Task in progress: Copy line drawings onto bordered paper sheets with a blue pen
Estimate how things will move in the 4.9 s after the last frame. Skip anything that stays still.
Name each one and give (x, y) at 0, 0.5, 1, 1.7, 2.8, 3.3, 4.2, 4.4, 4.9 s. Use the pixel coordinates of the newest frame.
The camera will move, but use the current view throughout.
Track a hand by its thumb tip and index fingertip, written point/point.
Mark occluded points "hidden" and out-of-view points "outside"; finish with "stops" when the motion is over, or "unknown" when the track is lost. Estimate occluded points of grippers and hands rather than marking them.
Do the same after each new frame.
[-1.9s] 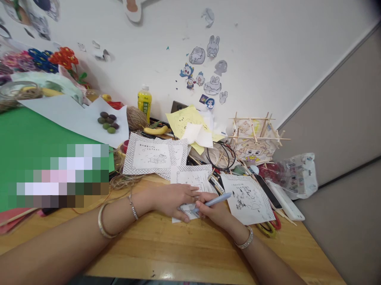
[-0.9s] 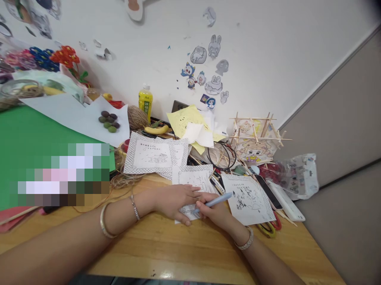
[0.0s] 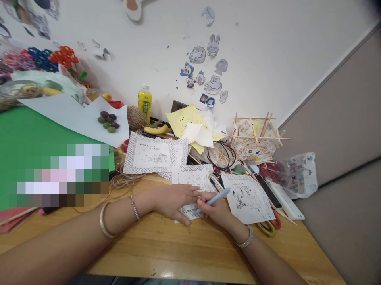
light blue pen: (214, 199) (214, 198) (223, 197) (223, 193) (224, 193) (232, 188) (225, 194) (219, 203) (208, 205)
bordered paper sheet with boat drawing: (193, 191) (194, 190) (188, 197) (191, 194) (195, 196) (207, 179) (190, 216) (188, 214) (187, 212)
left hand: (190, 231)/(205, 207) (190, 232)/(207, 205) (190, 203)/(195, 189) (185, 188)/(190, 167) (187, 166)/(188, 162) (195, 187)/(194, 179) (191, 204)/(181, 202) (190, 192)/(189, 185) (192, 171)/(190, 173)
right hand: (195, 202)/(202, 211) (197, 201)/(202, 209) (212, 182)/(207, 179) (217, 179)/(217, 178) (217, 179)/(215, 178) (228, 175)/(228, 174) (211, 188)/(208, 178) (204, 194)/(204, 190) (204, 195)/(199, 190)

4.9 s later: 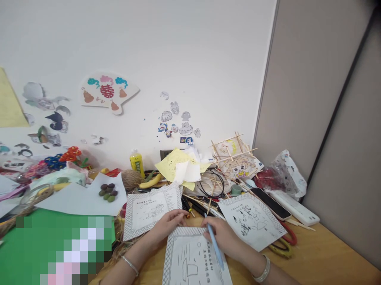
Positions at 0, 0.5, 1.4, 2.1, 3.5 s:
light blue pen: (215, 245) (217, 241) (220, 221) (219, 225) (218, 225)
bordered paper sheet with boat drawing: (195, 263) (177, 253) (173, 278) (174, 283) (172, 283)
left hand: (186, 214)/(189, 215) (175, 218)/(175, 225) (195, 242)/(203, 249) (194, 245)/(209, 243) (196, 246)/(207, 250)
right hand: (208, 235)/(201, 231) (201, 237)/(200, 240) (206, 223)/(214, 230) (207, 228)/(217, 232) (206, 229)/(215, 236)

